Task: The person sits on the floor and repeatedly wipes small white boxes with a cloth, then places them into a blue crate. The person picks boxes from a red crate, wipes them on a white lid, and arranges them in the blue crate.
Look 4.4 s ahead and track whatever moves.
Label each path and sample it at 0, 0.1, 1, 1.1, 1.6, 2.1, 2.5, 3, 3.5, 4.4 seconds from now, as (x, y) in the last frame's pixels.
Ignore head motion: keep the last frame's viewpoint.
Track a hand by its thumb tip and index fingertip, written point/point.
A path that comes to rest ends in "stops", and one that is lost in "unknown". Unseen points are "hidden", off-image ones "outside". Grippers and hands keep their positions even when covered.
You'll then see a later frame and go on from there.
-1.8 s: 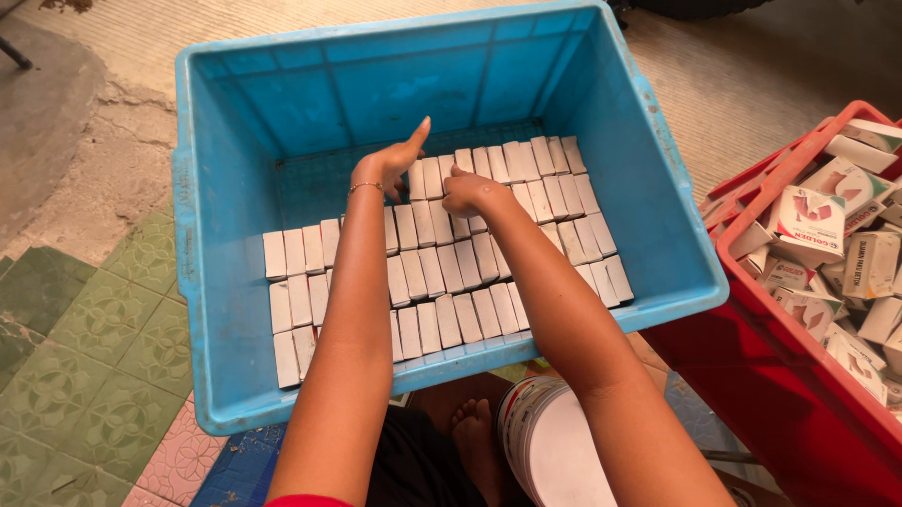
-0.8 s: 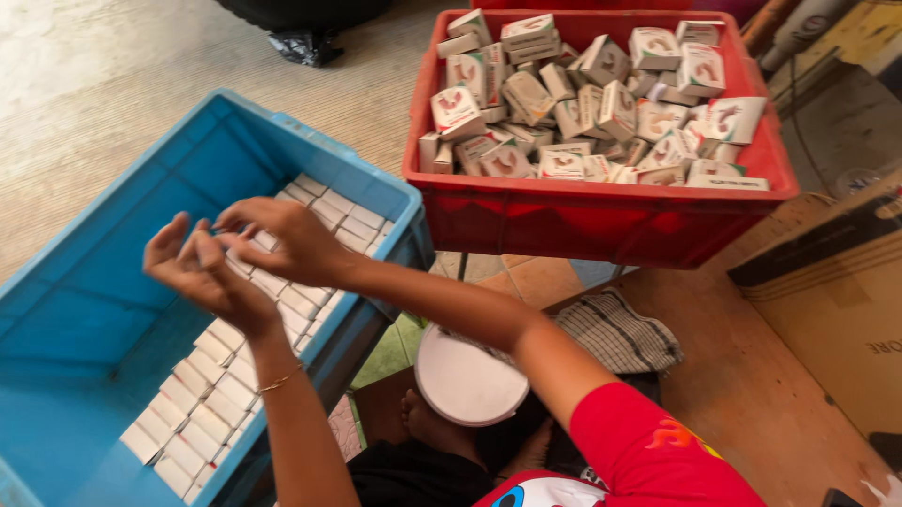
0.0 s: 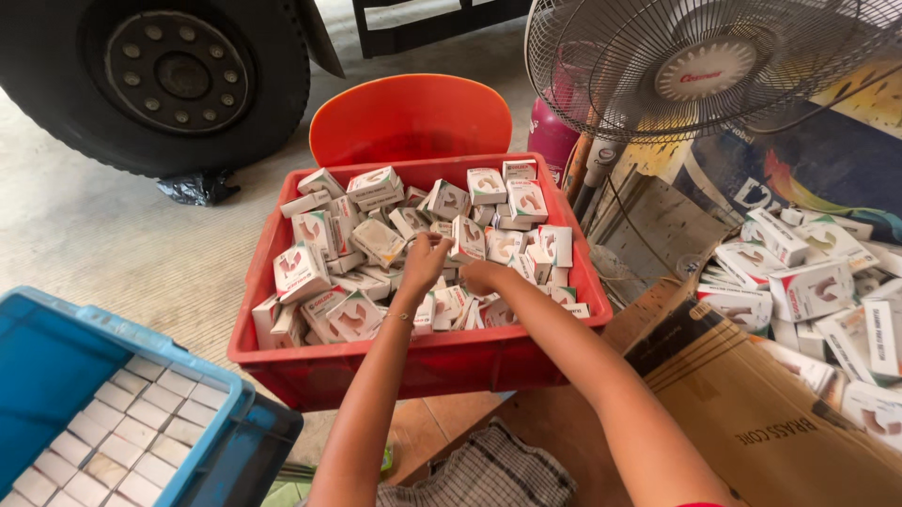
small white Golden printed box: (468, 239) (471, 237) (474, 241) (470, 243) (477, 229) (475, 235) (469, 221) (425, 263) (251, 506) outside
left hand: (458, 240)/(444, 239) (469, 237)/(452, 234) (483, 236)/(462, 230) (477, 236)/(456, 234) (472, 233)/(455, 224) (480, 220)/(463, 236) (466, 190)/(442, 207) (374, 257)/(380, 229) outside/(186, 457) outside
right hand: (467, 285)/(462, 283) (466, 288)/(460, 283) (438, 266)/(474, 252) (445, 255)/(484, 248) (470, 245)/(499, 223) (480, 219)/(498, 223) (486, 204)/(489, 205) (447, 259)/(443, 222) outside/(286, 408) outside

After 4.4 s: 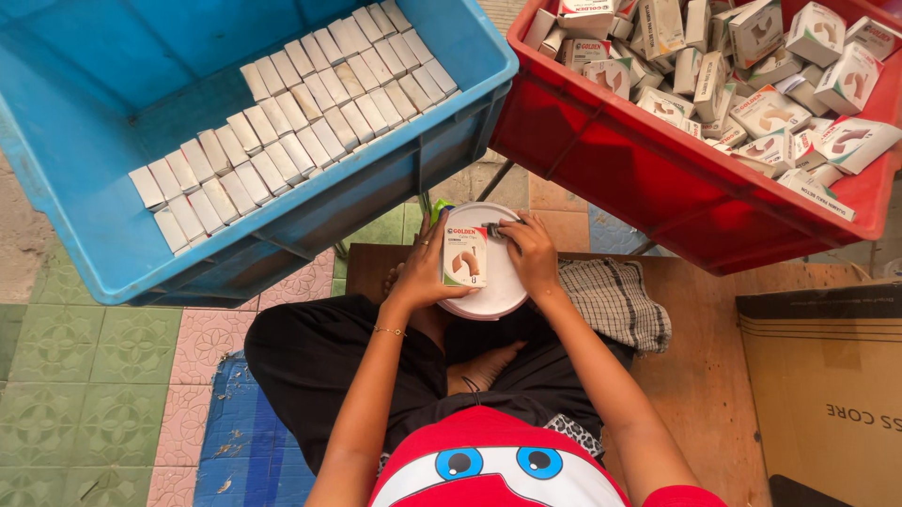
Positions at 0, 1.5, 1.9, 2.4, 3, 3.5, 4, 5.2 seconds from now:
small white Golden printed box: (465, 256) (478, 252) (480, 249) (475, 251) (480, 248) stops
checkered cloth: (609, 299) (600, 295) (594, 294) (601, 296) (594, 294) stops
left hand: (473, 298)/(446, 213) (480, 287)/(465, 221) stops
right hand: (506, 239)/(497, 230) (475, 266)/(488, 228) (470, 311)/(467, 269) (473, 262)/(484, 227) (467, 301)/(465, 263) (454, 274)/(477, 226) (454, 296)/(462, 252) (452, 281)/(473, 233)

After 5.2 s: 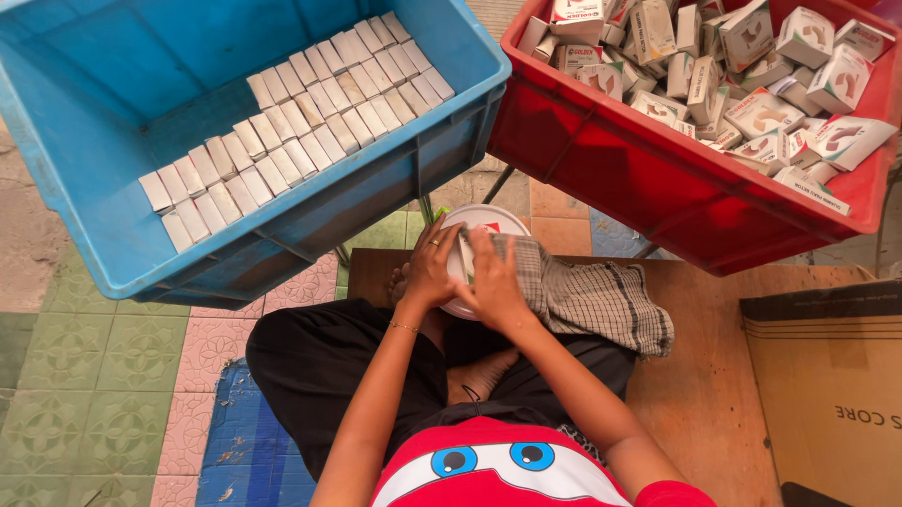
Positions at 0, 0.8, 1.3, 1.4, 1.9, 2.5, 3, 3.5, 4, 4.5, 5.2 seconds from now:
small white Golden printed box: (479, 251) (482, 252) (482, 255) (482, 259) (494, 261) (492, 264) (490, 258) stops
left hand: (482, 292)/(461, 225) (477, 285)/(468, 227) (478, 291)/(467, 227) (477, 293)/(467, 227) (487, 300)/(478, 235) (489, 297)/(477, 235) (487, 289)/(473, 234) stops
right hand: (448, 280)/(469, 233) (449, 315)/(461, 266) (458, 313)/(468, 266) (460, 289)/(477, 244) (465, 311)/(474, 267) (480, 282)/(498, 239) (451, 322)/(460, 268) (453, 324)/(468, 269) (449, 310)/(467, 247) (463, 295)/(475, 248) (466, 301)/(471, 253)

